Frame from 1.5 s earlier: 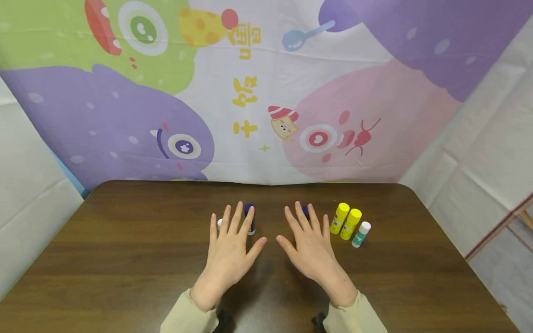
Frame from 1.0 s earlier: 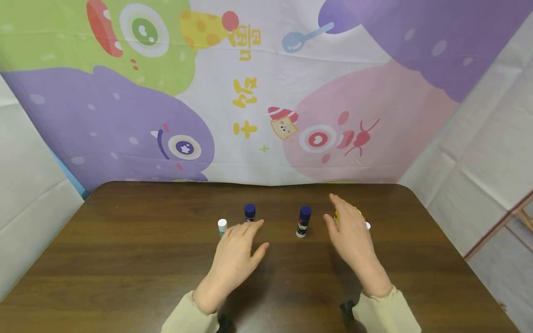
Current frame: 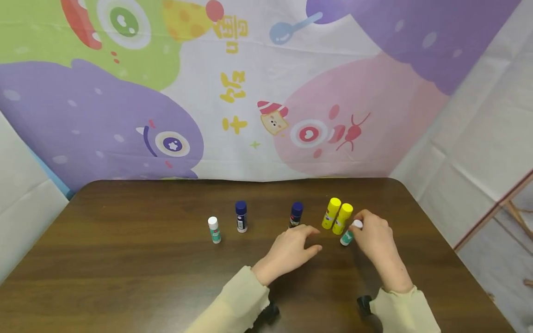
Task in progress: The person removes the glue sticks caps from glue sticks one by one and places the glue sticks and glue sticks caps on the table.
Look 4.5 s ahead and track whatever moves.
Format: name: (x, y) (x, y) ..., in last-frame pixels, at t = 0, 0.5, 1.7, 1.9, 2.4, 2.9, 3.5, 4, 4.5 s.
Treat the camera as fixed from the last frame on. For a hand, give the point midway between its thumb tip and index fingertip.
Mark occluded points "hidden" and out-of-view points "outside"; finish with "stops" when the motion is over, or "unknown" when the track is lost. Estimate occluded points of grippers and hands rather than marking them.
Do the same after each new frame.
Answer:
small green and white glue stick: (348, 237) (319, 237) (256, 231) (257, 231) (256, 230) (255, 228) (255, 238) (259, 242) (262, 243)
small white cap: (356, 226) (331, 227) (272, 225) (273, 225) (277, 224) (283, 226) (275, 237) (272, 242) (272, 245)
left hand: (315, 236) (317, 235) (259, 228) (259, 228) (258, 226) (253, 226) (252, 234) (256, 238) (259, 238)
right hand: (346, 220) (322, 220) (263, 225) (265, 226) (268, 224) (274, 226) (269, 236) (267, 238) (268, 243)

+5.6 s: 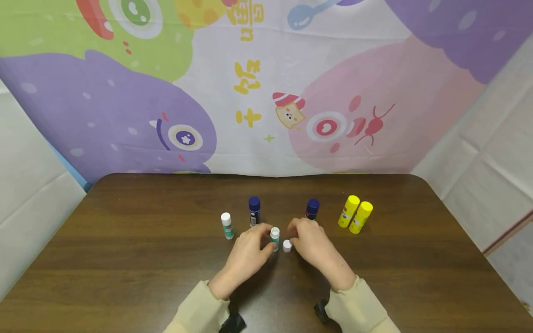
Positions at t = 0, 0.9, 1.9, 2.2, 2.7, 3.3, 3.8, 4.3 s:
dark blue glue stick: (311, 212) (311, 216) (303, 209) (289, 207) (279, 212) (273, 221) (272, 223) (266, 222)
dark blue cap: (313, 204) (313, 205) (309, 201) (304, 202) (293, 211) (289, 220) stops
left hand: (272, 234) (295, 216) (298, 209) (288, 206) (273, 210) (270, 217) (270, 219) (265, 219)
right hand: (286, 232) (304, 201) (301, 199) (300, 199) (284, 209) (276, 219) stops

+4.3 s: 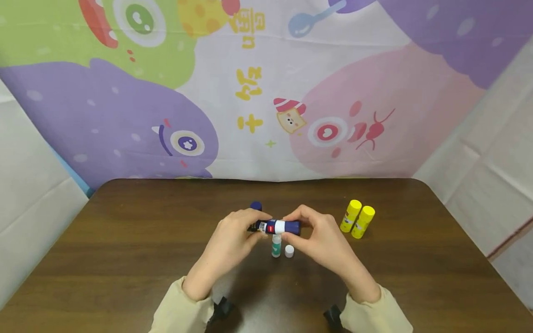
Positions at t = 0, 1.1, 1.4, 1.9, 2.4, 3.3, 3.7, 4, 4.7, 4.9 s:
dark blue glue stick: (268, 227) (259, 236) (259, 242) (259, 246) (260, 246) (261, 252) stops
dark blue cap: (292, 228) (304, 237) (301, 246) stops
yellow glue stick: (362, 224) (362, 224) (362, 224) (362, 224) (362, 224) (362, 224) (363, 224) (362, 225) (353, 229) (352, 228)
yellow cap: (368, 213) (368, 213) (368, 213) (368, 213) (368, 213) (368, 213) (367, 212) (367, 213) (358, 222) (360, 221)
left hand: (267, 224) (258, 233) (257, 239) (257, 241) (261, 238) (322, 233) (341, 231) (350, 230) stops
right hand: (280, 226) (297, 231) (295, 243) (295, 245) (300, 240) (353, 209) (359, 208) (359, 210) (352, 219) (353, 218)

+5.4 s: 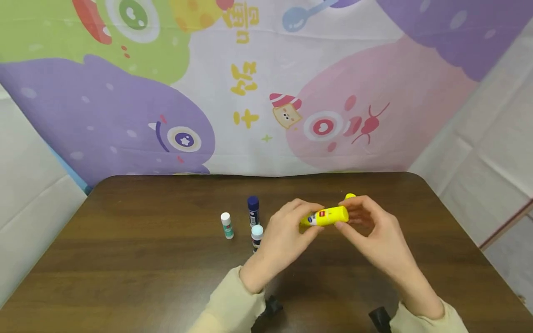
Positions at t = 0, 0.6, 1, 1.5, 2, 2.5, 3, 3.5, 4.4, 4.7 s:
yellow glue stick: (321, 218) (278, 232) (272, 232) (271, 232) (272, 232) (271, 234) (268, 238) (257, 237) (238, 241) (238, 247)
yellow cap: (340, 215) (296, 232) (290, 234) (290, 233) (290, 233) (290, 235) (291, 238) (301, 235) (316, 235) (316, 244)
left hand: (318, 217) (276, 227) (270, 228) (269, 228) (268, 229) (267, 230) (268, 236) (257, 236) (237, 236) (237, 241)
right hand: (332, 213) (284, 230) (279, 232) (280, 232) (281, 233) (279, 234) (278, 236) (289, 232) (304, 231) (306, 241)

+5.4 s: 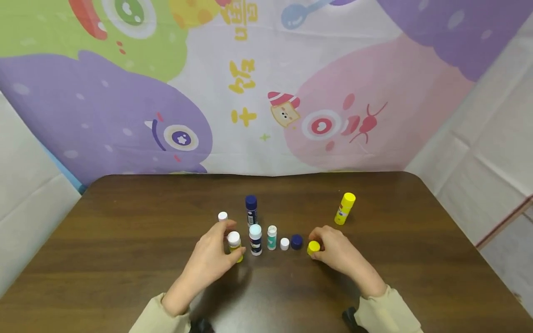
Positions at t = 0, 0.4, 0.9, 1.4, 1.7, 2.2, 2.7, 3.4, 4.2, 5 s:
yellow glue stick: (344, 211) (344, 211) (344, 211) (344, 210) (344, 210) (347, 208) (345, 214) (286, 242) (273, 252) (272, 252)
yellow cap: (348, 199) (348, 199) (348, 199) (348, 199) (349, 199) (352, 200) (358, 204) (304, 238) (294, 248) (310, 241)
left hand: (239, 233) (284, 228) (334, 223) (333, 209) (337, 209) (341, 208) (339, 215) (285, 240) (275, 251) (271, 252)
right hand: (306, 243) (320, 223) (346, 193) (341, 193) (341, 194) (343, 195) (347, 201) (290, 237) (280, 247) (294, 242)

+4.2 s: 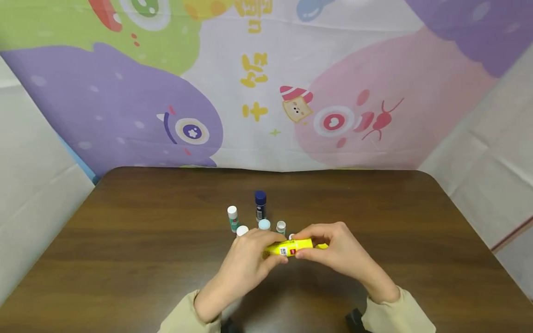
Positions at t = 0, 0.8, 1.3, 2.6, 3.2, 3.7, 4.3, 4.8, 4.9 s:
yellow cap: (305, 245) (321, 238) (310, 245) (298, 256) stops
dark blue glue stick: (261, 205) (261, 205) (261, 205) (261, 205) (261, 205) (261, 205) (261, 205) (261, 192) (262, 185)
left hand: (284, 247) (281, 249) (277, 251) (275, 248) (257, 229) (246, 198) (254, 207) (260, 194) (261, 189)
right hand: (290, 243) (304, 239) (296, 244) (291, 254) (297, 233) (277, 201) (257, 197) (263, 183) (267, 180)

